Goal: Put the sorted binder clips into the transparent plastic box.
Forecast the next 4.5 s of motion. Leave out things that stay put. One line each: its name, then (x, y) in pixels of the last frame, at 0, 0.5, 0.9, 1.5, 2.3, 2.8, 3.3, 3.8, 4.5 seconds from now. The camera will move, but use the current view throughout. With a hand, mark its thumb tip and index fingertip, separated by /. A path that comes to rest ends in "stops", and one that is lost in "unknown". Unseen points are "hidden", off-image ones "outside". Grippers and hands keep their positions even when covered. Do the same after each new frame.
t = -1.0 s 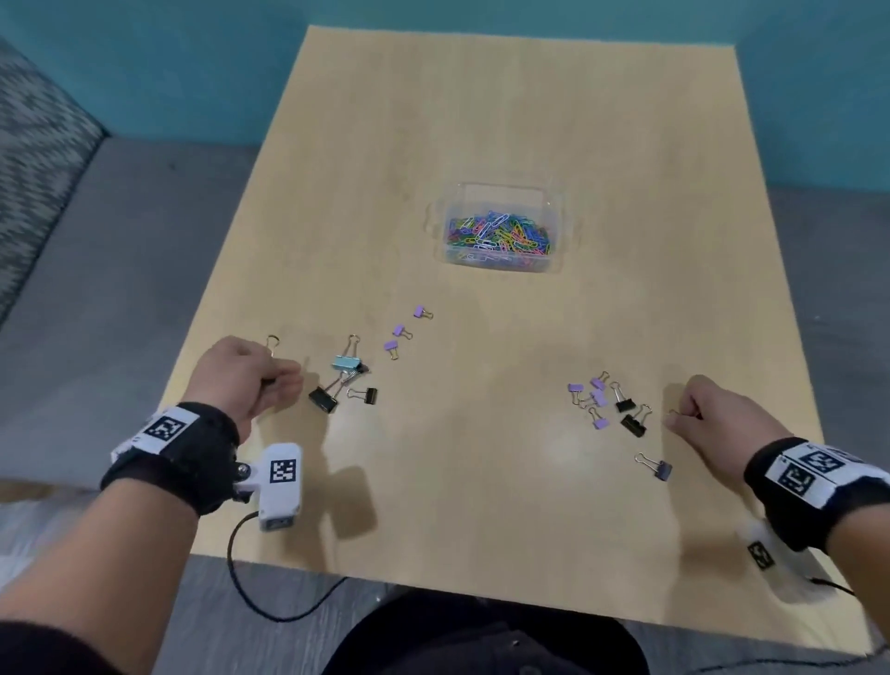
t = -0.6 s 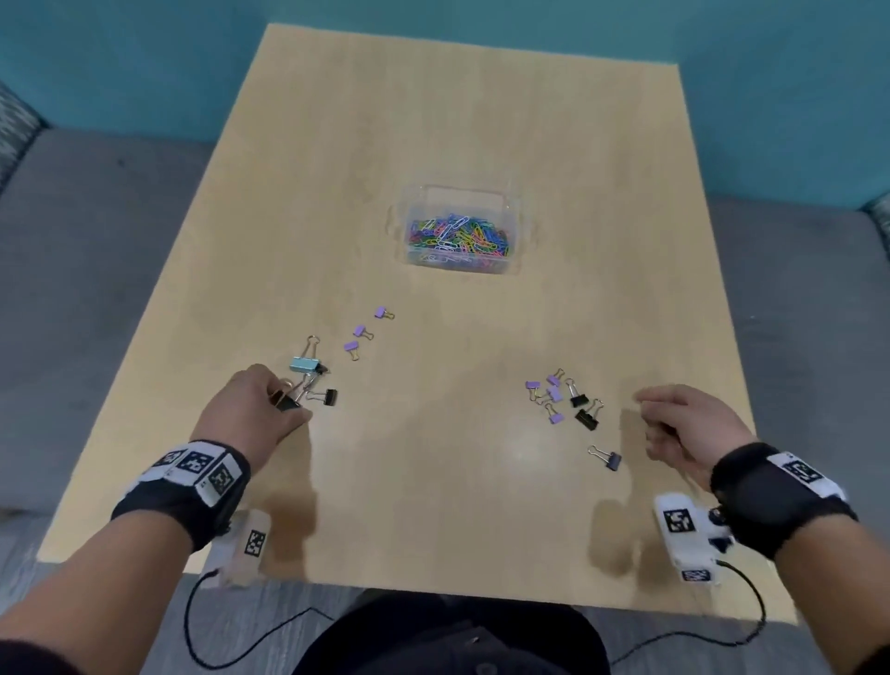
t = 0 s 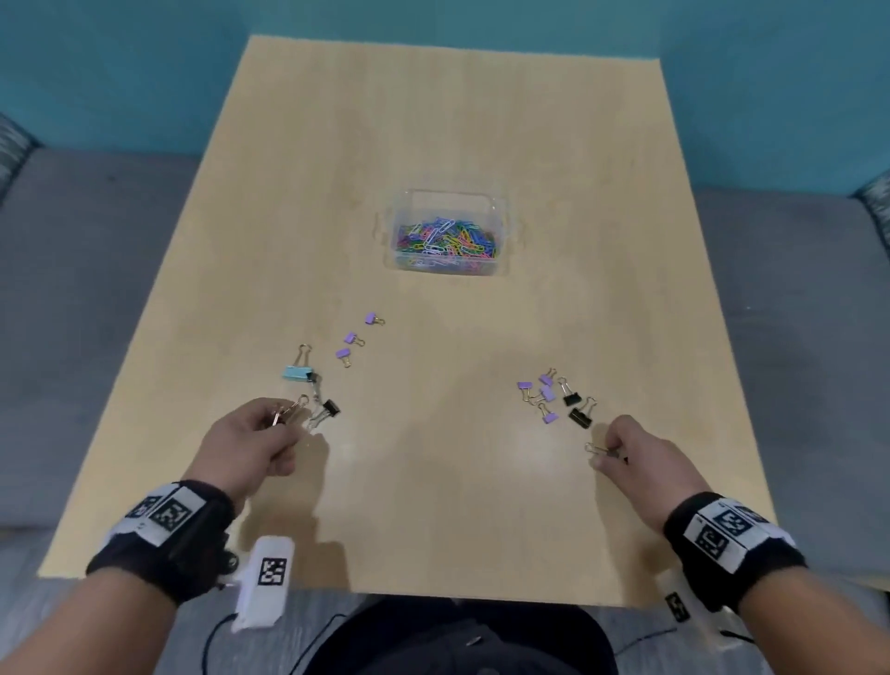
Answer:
light blue binder clip: (298, 372) (287, 365) (296, 371) hidden hidden hidden hidden (419, 191) (419, 191)
small black binder clip: (330, 409) (330, 409) (330, 409) (330, 409) (330, 409) (330, 409) (330, 409) (353, 406) (351, 410)
dark gray binder clip: (612, 454) (631, 452) hidden hidden hidden hidden hidden hidden hidden
left hand: (295, 431)/(293, 415) (293, 363)/(274, 372) (289, 371)/(278, 367) (324, 369)/(304, 367) (358, 390)/(328, 380) (413, 180)/(398, 169) (433, 176)/(430, 167) (345, 406)/(335, 386) (345, 414)/(335, 417)
right hand: (594, 455)/(613, 452) (609, 434)/(607, 436) (603, 414)/(607, 415) (570, 402)/(588, 398) (585, 407)/(595, 405) (477, 177)/(482, 174) (449, 167)/(457, 173) (580, 401)/(566, 376) (581, 399)/(579, 399)

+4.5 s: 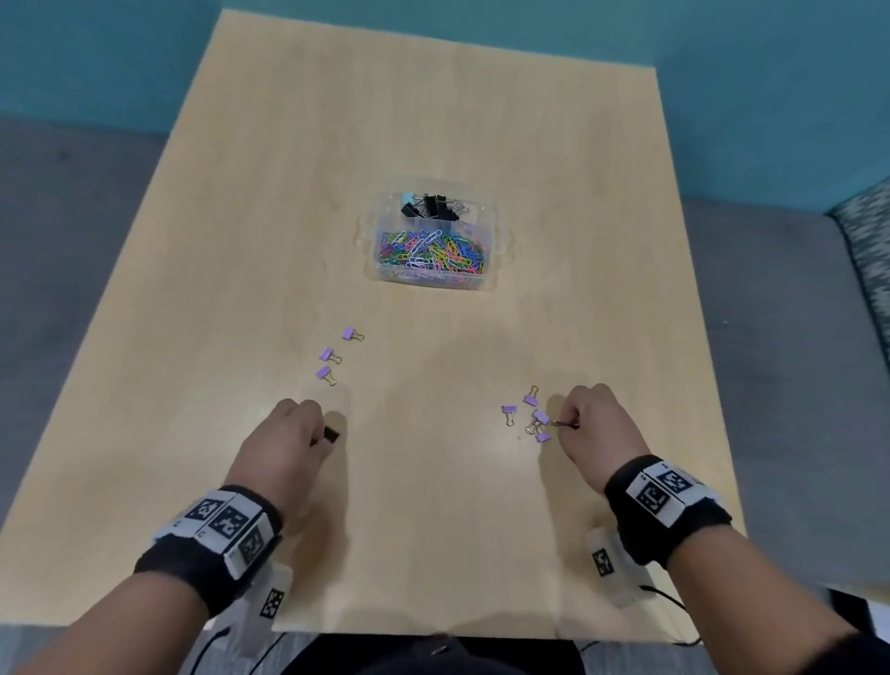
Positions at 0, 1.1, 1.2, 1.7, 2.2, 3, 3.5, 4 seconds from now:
small black binder clip: (330, 434) (301, 416) (291, 398) hidden hidden hidden hidden hidden
small black binder clip: hidden (291, 423) (282, 405) hidden hidden hidden hidden hidden
small black binder clip: (569, 425) (573, 438) (556, 399) hidden hidden hidden (569, 406) hidden
purple binder clip: (531, 399) (531, 399) (531, 399) (531, 399) (531, 399) (551, 392) (564, 387) hidden
purple binder clip: (544, 437) (575, 425) (565, 407) hidden hidden hidden hidden hidden
left hand: (322, 439)/(311, 444) (305, 396)/(312, 395) (294, 381)/(302, 378) (347, 365)/(321, 366) (313, 371)/(334, 374) (350, 357)/(332, 356) (331, 359)/(331, 367) (332, 320)/(329, 330)
right hand: (571, 427)/(569, 428) (569, 427)/(573, 423) (566, 387)/(561, 386) (530, 405)/(562, 411) (561, 406)/(550, 414) (522, 383)/(539, 382) (558, 378)/(553, 376) (508, 382)/(519, 391)

